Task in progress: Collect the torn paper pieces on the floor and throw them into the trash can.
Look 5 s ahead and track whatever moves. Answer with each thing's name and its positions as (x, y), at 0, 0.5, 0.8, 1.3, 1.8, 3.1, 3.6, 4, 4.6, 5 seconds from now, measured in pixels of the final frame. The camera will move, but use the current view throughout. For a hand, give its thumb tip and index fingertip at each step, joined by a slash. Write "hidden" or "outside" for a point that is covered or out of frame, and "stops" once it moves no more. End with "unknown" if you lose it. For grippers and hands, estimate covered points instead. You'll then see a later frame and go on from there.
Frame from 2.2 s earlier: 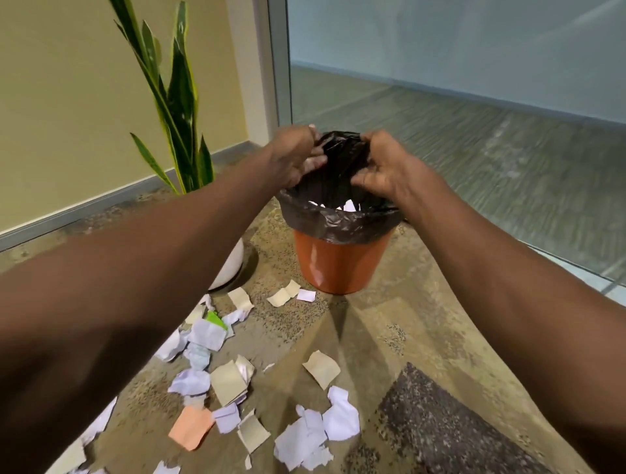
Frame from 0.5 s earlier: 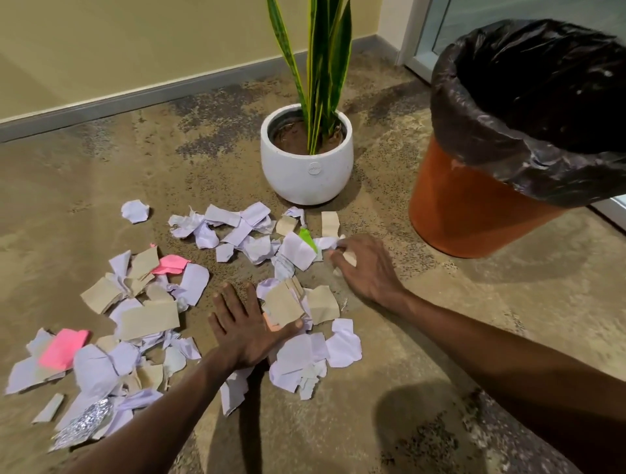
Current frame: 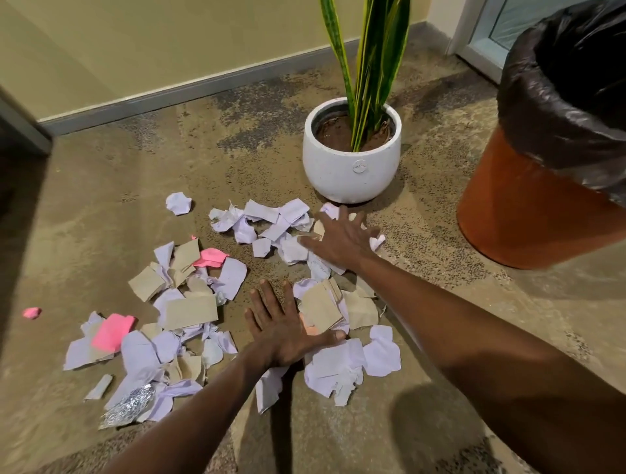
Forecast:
bunch of white, beige and green paper scraps: (331, 313) (340, 336) (353, 337) (345, 344) (357, 285) outside hidden hidden hidden hidden
bunch of white and beige paper scraps: (176, 323) (176, 323) (176, 323) (176, 323) (176, 323) (176, 323) (176, 323) (176, 323) (171, 335) (176, 327)
left hand: (346, 335)/(284, 278) (341, 366)/(290, 279) (347, 405)/(329, 287) (338, 371)/(336, 331) (321, 298)/(323, 281) outside (374, 337)/(365, 296) (341, 360)/(340, 328) (177, 350)/(124, 336) (123, 330)/(89, 341)
right hand: (302, 237)/(318, 212) (324, 308)/(331, 285) (361, 355)/(347, 273) (354, 361)/(337, 324) (385, 296)/(397, 293) outside (439, 407)/(426, 311) (387, 376)/(370, 329) (281, 332)/(304, 280) (268, 249)/(287, 207)

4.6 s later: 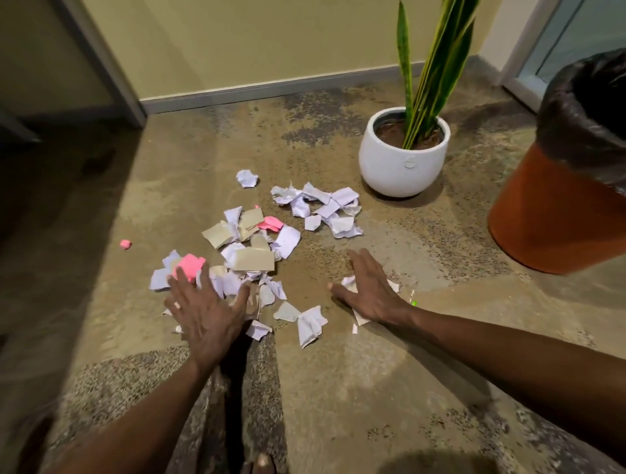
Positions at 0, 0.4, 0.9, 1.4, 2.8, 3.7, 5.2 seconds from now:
bunch of white and beige paper scraps: (245, 269) (245, 268) (279, 256) (336, 284) (567, 81) outside hidden
left hand: (245, 284)/(205, 266) (203, 263)/(171, 270) (283, 268)/(273, 251) (337, 356)/(324, 283) (486, 86)/(484, 86) (592, 35)/(596, 70) (155, 235)/(153, 242)
right hand: (329, 284)/(349, 251) (324, 219)/(342, 190) (291, 256)/(290, 227) (351, 299)/(341, 272) (578, 104)/(580, 80) outside (310, 243)/(318, 215)

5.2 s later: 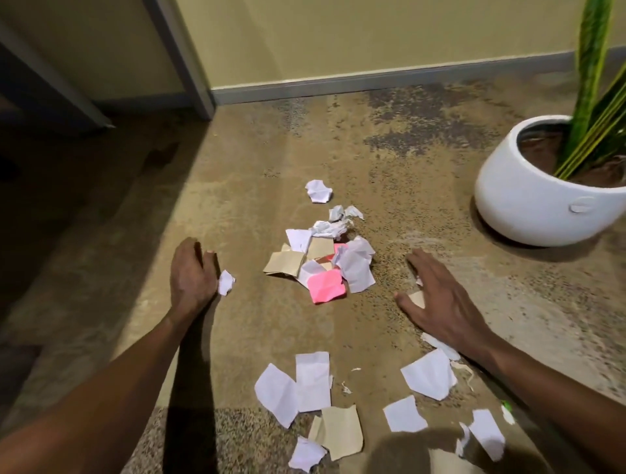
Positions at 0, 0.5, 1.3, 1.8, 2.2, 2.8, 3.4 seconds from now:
bunch of white, beige and pink paper scraps: (325, 259) (330, 259) (356, 309) (367, 359) (370, 353) (377, 371) (358, 389)
left hand: (206, 252)/(203, 258) (300, 233)/(297, 224) (366, 261)/(378, 257) (308, 265)/(300, 251) (356, 255)/(354, 243) (383, 320)/(382, 308) (367, 446)/(344, 366)
right hand: (395, 293)/(408, 254) (349, 269)/(364, 223) (370, 264)/(366, 244) (419, 283)/(409, 269) (422, 294)/(413, 271) (399, 339)/(393, 301) (386, 455)/(352, 355)

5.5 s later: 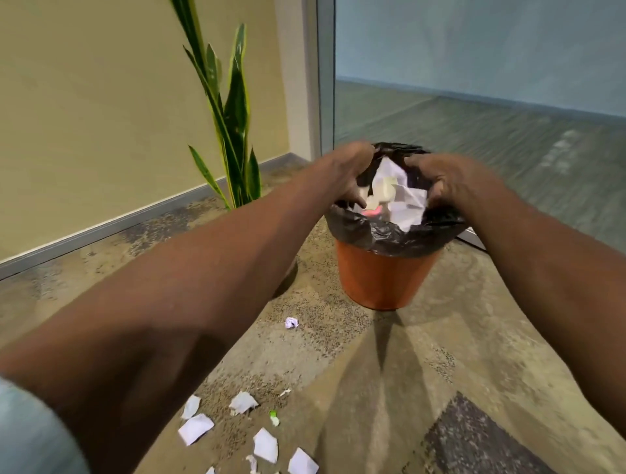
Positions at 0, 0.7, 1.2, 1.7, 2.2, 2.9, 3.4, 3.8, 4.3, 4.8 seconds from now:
bunch of white, beige and pink paper scraps: (393, 195) (389, 210) (389, 210) hidden hidden hidden hidden hidden hidden hidden
small bunch of paper scraps: (249, 435) (249, 435) (249, 435) (226, 462) (209, 465) (238, 458) (220, 467) outside (192, 472) (199, 454)
left hand: (371, 168)/(392, 177) (329, 181)/(341, 170) (197, 325)/(212, 322) outside (109, 467)/(84, 457) (191, 433)/(183, 400) (168, 456)/(188, 436) outside (153, 450)/(163, 439) outside/(150, 462)
right hand: (401, 167)/(396, 179) (381, 162)/(379, 171) (281, 324)/(275, 318) (231, 400)/(224, 383) (196, 429)/(191, 386) outside/(245, 412) outside/(227, 417) outside/(173, 435) outside/(170, 465) (178, 453)/(190, 457)

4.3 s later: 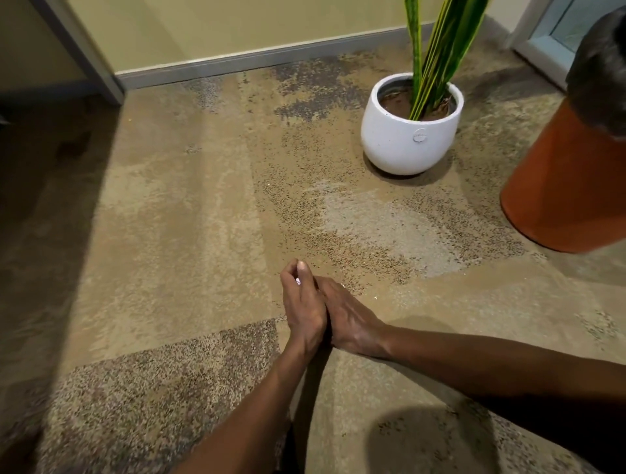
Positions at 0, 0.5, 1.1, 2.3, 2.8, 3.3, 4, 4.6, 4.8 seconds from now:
small bunch of paper scraps: (311, 293) (321, 285) (357, 295) outside outside hidden hidden hidden hidden
white paper scrap: hidden hidden hidden (346, 316) (346, 316) (340, 313) (304, 290) (300, 285) (299, 284)
tiny green and white paper bits: hidden hidden hidden (384, 303) (384, 303) (372, 302) (342, 290) (379, 299) (376, 301)
left hand: (301, 262)/(302, 259) (288, 285)/(290, 270) (335, 319)/(332, 298) outside (618, 70)/(621, 51) (337, 319)/(329, 299) (301, 289)/(302, 282) (303, 277)/(302, 277) (302, 275)/(300, 276)
right hand: (305, 324)/(302, 280) (311, 275)/(320, 282) (369, 287)/(376, 299) outside outside (369, 312)/(375, 304) (343, 286)/(341, 284) (379, 295)/(379, 294) (378, 299)/(378, 305)

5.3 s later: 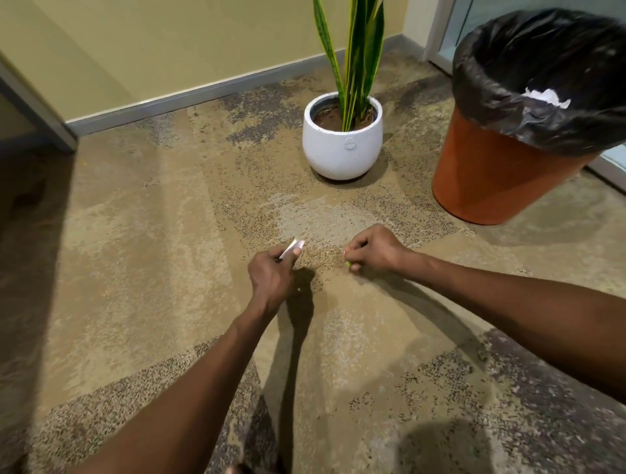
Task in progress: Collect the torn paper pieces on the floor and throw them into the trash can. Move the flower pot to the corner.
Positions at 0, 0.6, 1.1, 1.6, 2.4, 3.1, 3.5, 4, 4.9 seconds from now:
snake plant in white pot: (342, 137) (342, 137) (342, 137) (346, 131) (342, 131) outside hidden hidden outside
white paper scrap: (292, 248) (567, 2) hidden hidden hidden hidden hidden hidden hidden
tiny green and white paper bits: (348, 262) (581, 33) hidden hidden hidden hidden hidden hidden hidden
left hand: (299, 243)/(295, 245) (546, 17)/(538, 39) (516, 41)/(522, 43) (323, 146)/(322, 124) (331, 159)/(333, 142) outside unknown
right hand: (346, 260)/(349, 262) (572, 42)/(561, 46) (589, 20)/(564, 26) (376, 141)/(370, 127) (363, 140)/(363, 146) outside unknown

